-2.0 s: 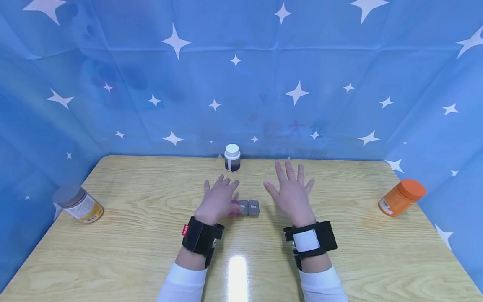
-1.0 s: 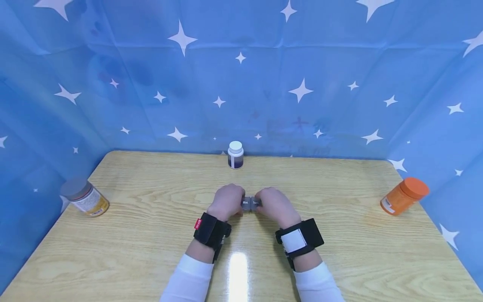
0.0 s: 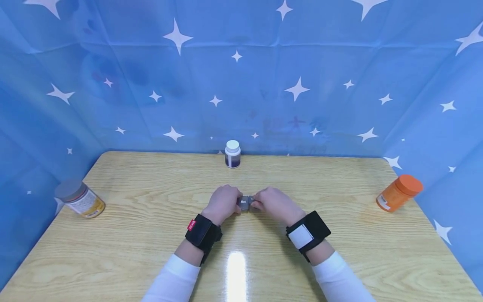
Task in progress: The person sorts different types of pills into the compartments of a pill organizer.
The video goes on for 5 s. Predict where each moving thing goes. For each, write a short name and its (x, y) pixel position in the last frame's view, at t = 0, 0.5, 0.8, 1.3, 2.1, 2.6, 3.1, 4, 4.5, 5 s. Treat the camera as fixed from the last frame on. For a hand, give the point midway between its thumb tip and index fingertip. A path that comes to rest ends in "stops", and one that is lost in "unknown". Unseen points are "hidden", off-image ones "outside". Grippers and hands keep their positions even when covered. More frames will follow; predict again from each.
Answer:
orange pill bottle: (395, 196) (395, 196) (395, 196) (395, 196) (395, 196) (390, 196) (335, 174) (250, 246) (249, 238) (249, 240)
orange bottle cap: (409, 185) (409, 185) (409, 185) (409, 185) (409, 185) (406, 181) (348, 164) (253, 237) (252, 228) (251, 230)
left hand: (239, 208) (238, 208) (238, 208) (239, 207) (232, 186) (230, 186) (229, 182) (239, 204) (256, 232) (258, 232)
right hand: (253, 206) (253, 185) (253, 186) (270, 173) (416, 165) (404, 180) (338, 165) (244, 240) (241, 229) (241, 230)

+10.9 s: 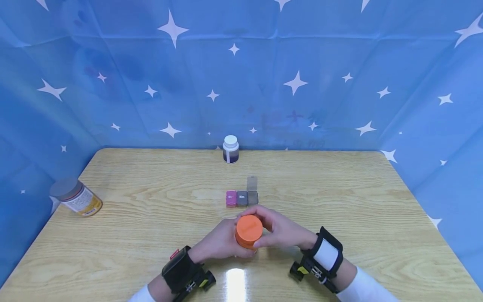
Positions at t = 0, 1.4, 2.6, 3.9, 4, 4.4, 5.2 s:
orange pill bottle: (248, 239) (247, 236) (248, 238) (268, 202) (270, 194) (274, 191) (271, 186)
orange bottle cap: (250, 227) (346, 235) (352, 230) stops
left hand: (254, 241) (255, 241) (240, 226) (238, 200) stops
right hand: (244, 229) (314, 216) (239, 233) (260, 203) (264, 196) (265, 188) (258, 187)

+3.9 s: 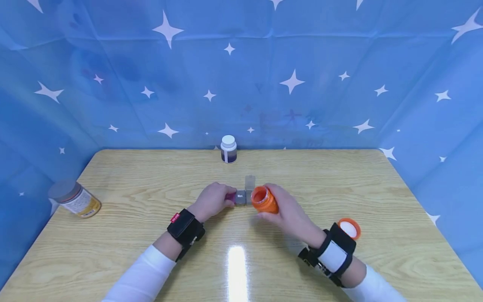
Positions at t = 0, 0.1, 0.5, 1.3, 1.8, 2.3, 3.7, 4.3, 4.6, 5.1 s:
orange pill bottle: (266, 201) (268, 194) (271, 190) (268, 186) (268, 186) (270, 188) (244, 242) (244, 241) (244, 242) (244, 237)
left hand: (236, 200) (236, 199) (236, 198) (236, 198) (236, 198) (236, 197) (236, 199) (234, 182) (241, 203) (251, 227)
right hand: (257, 203) (261, 195) (262, 188) (255, 187) (255, 187) (258, 185) (238, 240) stops

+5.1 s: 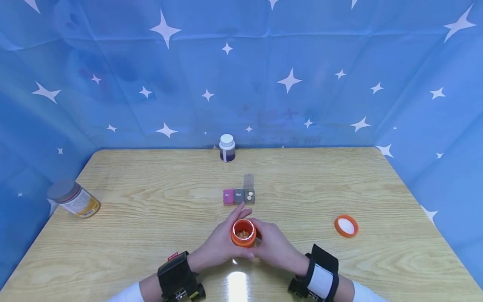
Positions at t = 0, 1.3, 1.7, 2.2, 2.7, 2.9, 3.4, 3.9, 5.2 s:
orange bottle cap: (346, 226) (345, 224) (317, 211) (263, 222) (243, 230) stops
left hand: (250, 225) (254, 233) (254, 233) (255, 233) (255, 233) (254, 231) (254, 231) (255, 232) (254, 236)
right hand: (239, 238) (341, 225) (312, 213) (258, 222) (234, 233) (233, 235) (232, 233) (233, 231) (241, 220)

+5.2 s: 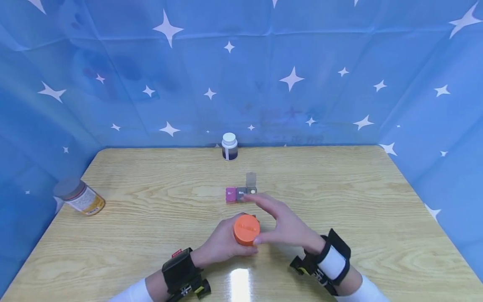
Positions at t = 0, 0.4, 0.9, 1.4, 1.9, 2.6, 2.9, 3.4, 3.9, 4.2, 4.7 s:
orange pill bottle: (245, 237) (246, 238) (245, 238) (245, 238) (245, 239) (245, 238) (246, 239) (248, 238) (322, 151) (324, 155) (322, 158)
orange bottle cap: (247, 227) (247, 229) (246, 229) (246, 229) (246, 230) (246, 228) (246, 228) (248, 227) (328, 140) (329, 142) (328, 145)
left hand: (256, 233) (256, 233) (257, 233) (256, 236) (256, 234) (256, 234) (256, 236) (252, 238) (246, 241) (246, 242) (243, 240)
right hand: (243, 217) (241, 226) (239, 226) (241, 213) (238, 232) (242, 224) (247, 237) (245, 234) (316, 152) (321, 154) (322, 154)

